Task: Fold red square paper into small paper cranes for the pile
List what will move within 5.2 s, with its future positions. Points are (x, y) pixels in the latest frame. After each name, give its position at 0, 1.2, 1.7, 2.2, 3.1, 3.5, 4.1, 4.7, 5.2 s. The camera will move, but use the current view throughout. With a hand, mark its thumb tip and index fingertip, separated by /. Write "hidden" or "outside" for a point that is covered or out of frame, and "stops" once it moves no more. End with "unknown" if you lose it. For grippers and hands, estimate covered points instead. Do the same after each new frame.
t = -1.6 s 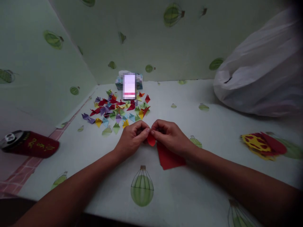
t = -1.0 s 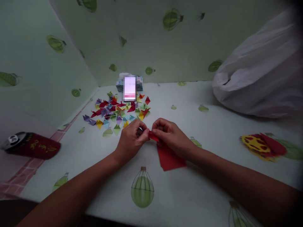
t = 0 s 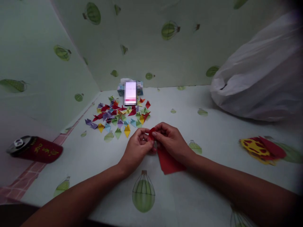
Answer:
partly folded red paper crane: (152, 134) (151, 139) (151, 141) (151, 140) (152, 143) (151, 143) (149, 139) stops
left hand: (156, 139)/(151, 132) (152, 132)/(151, 136) (153, 133)/(150, 137) (150, 132)/(149, 136) (154, 135)/(151, 136) (153, 133)/(152, 138) (150, 132)/(148, 136) (152, 133)/(148, 136) (151, 135)/(148, 136)

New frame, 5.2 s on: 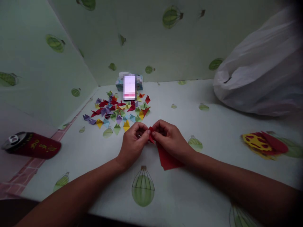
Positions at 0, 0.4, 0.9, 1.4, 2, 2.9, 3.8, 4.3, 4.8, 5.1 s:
left hand: (151, 130)/(147, 132) (151, 131)/(150, 132) (150, 130)/(150, 132) (150, 130)/(149, 131) (150, 130)/(151, 131) (151, 131)/(150, 130) (152, 133)/(153, 130) (150, 132)/(151, 126) stops

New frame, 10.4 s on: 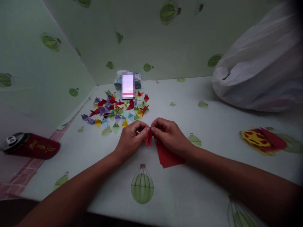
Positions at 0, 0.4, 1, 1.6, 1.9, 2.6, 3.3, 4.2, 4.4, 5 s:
partly folded red paper crane: (149, 137) (149, 137) (150, 138) (145, 133) (144, 133) (144, 130) (147, 126) (150, 128) stops
left hand: (148, 128)/(149, 132) (149, 128)/(148, 131) (148, 128)/(147, 131) (140, 123)/(141, 125) (139, 122)/(140, 125) (140, 121)/(139, 124) (142, 122)/(140, 124) (147, 126)/(148, 128) (149, 127)/(147, 128) (148, 128)/(144, 126)
right hand: (152, 129)/(153, 133) (151, 129)/(152, 133) (150, 132)/(151, 136) (145, 134)/(150, 132) (148, 132)/(150, 132) (149, 131)/(148, 132) (152, 127)/(152, 126) (152, 124)/(153, 124) stops

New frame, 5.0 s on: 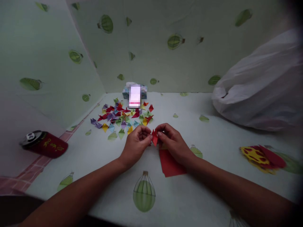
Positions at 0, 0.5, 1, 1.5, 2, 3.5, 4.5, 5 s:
right hand: (157, 132)/(157, 133) (156, 136)/(158, 140) (157, 136)/(158, 140) (157, 136)/(158, 138) (156, 138)/(158, 139) (153, 136)/(155, 137) (158, 129)/(157, 140) (160, 126)/(160, 136)

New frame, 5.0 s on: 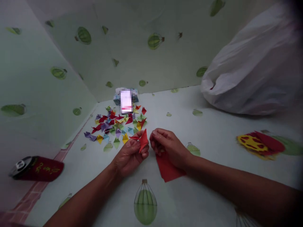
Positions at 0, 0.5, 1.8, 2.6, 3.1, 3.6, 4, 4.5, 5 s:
left hand: (143, 143)/(142, 138) (148, 143)/(144, 140) (150, 142)/(149, 146) (145, 139)/(146, 143) (146, 140)/(146, 144) (146, 141)/(146, 142) (146, 141)/(144, 144) (145, 139)/(142, 136) (144, 138)/(144, 146)
right hand: (150, 131)/(152, 141) (147, 140)/(151, 144) (149, 135)/(153, 141) (148, 137)/(151, 141) (149, 137)/(152, 141) (148, 139)/(150, 143) (147, 140)/(150, 145) (148, 138)/(152, 143) (147, 136)/(151, 143)

